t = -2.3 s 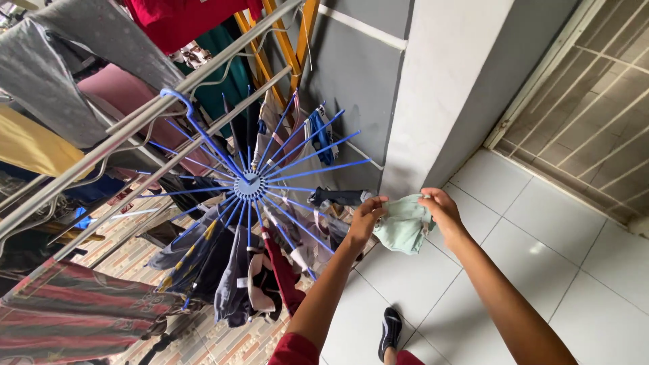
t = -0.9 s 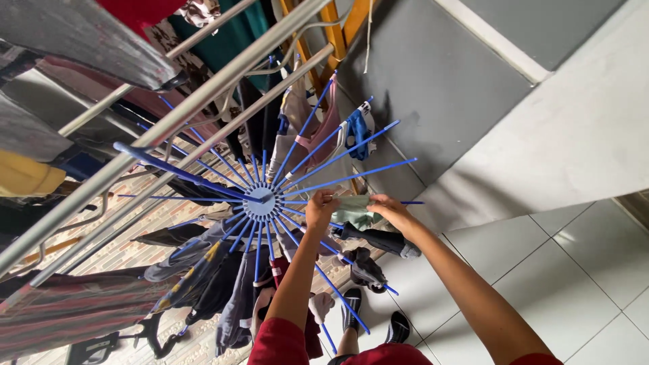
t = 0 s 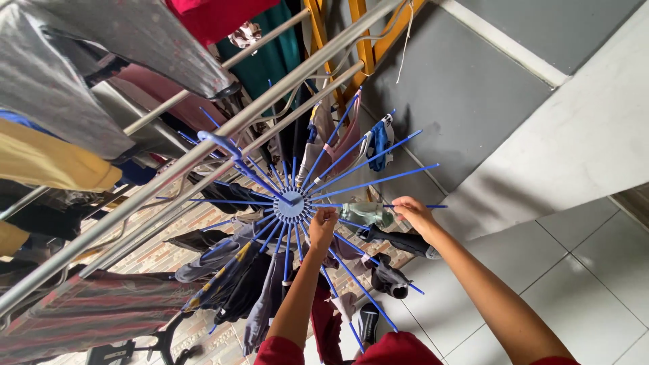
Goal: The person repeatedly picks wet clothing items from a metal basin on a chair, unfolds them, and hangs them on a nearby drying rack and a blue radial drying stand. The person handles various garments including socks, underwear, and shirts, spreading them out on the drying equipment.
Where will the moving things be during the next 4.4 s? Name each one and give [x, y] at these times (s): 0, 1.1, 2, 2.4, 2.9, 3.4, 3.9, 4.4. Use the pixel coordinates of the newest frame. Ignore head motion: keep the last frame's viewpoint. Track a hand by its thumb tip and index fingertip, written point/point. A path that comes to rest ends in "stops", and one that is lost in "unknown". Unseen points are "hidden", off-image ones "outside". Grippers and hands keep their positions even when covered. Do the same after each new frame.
mint green underwear: [365, 214] [371, 167] stops
left hand: [335, 215]/[335, 209] [325, 289]/[318, 285] outside outside outside unknown
right hand: [394, 207]/[394, 202] [365, 237]/[359, 237] outside outside outside outside outside outside

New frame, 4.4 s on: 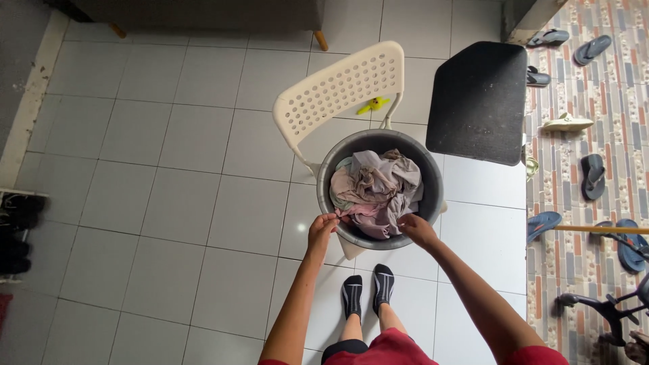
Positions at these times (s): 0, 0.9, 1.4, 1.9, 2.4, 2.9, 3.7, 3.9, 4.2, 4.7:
mauve padded bra: [379, 222] [365, 194] [375, 161] [346, 160] [401, 165] [542, 330] outside outside outside outside
left hand: [335, 220]/[333, 215] [343, 200]/[339, 194] [355, 173]/[351, 169] [324, 151]/[321, 164] [363, 174]/[363, 159] outside/[510, 348] outside outside outside outside
right hand: [398, 225]/[397, 220] [383, 187]/[377, 184] [394, 142]/[389, 150] [362, 193]/[377, 138] [422, 195]/[418, 178] outside outside outside outside outside

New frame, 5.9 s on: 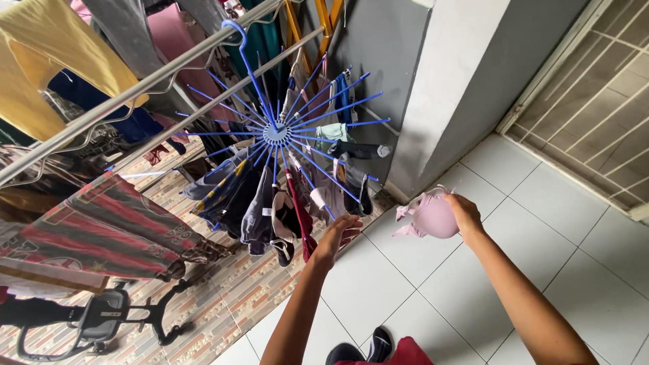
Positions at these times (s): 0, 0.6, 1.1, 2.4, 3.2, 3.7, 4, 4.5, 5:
mauve padded bra: [434, 216] [420, 155] [409, 109] [364, 118] [364, 118] [364, 118] [364, 118] hidden hidden
left hand: [352, 217]/[358, 216] [347, 161]/[352, 164] [342, 134]/[347, 138] [342, 131]/[345, 134] [299, 156]/[300, 155] [265, 218]/[265, 215] [247, 294]/[245, 288] outside outside
right hand: [441, 194]/[443, 198] [435, 140]/[438, 145] [419, 106]/[421, 110] [395, 128]/[400, 126] [360, 129]/[360, 127] [305, 170]/[304, 168] [276, 217]/[274, 214] outside outside

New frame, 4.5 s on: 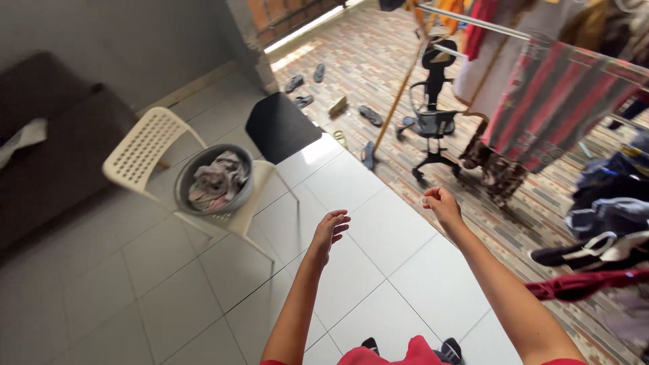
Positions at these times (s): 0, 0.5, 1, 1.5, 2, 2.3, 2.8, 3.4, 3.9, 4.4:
pink underwear: [206, 203] [206, 203] [206, 203] [206, 203] [206, 203] [206, 203] [197, 189] [166, 127] [203, 125] [231, 135]
left hand: [343, 216]/[347, 212] [228, 230]/[233, 226] [193, 202]/[197, 201] [172, 188]/[176, 189] [164, 188]/[168, 190] [162, 187]/[167, 190] [161, 187]/[166, 189] [176, 156]/[176, 157] [196, 130]/[195, 137] [216, 111]/[216, 116]
right hand: [424, 200]/[425, 195] [299, 186]/[299, 182] [246, 162]/[247, 160] [224, 158]/[226, 158] [206, 179]/[206, 181] [203, 192]/[202, 188] [197, 184]/[199, 182] [167, 114]/[170, 117] [204, 103]/[217, 109] [242, 149]/[262, 147]

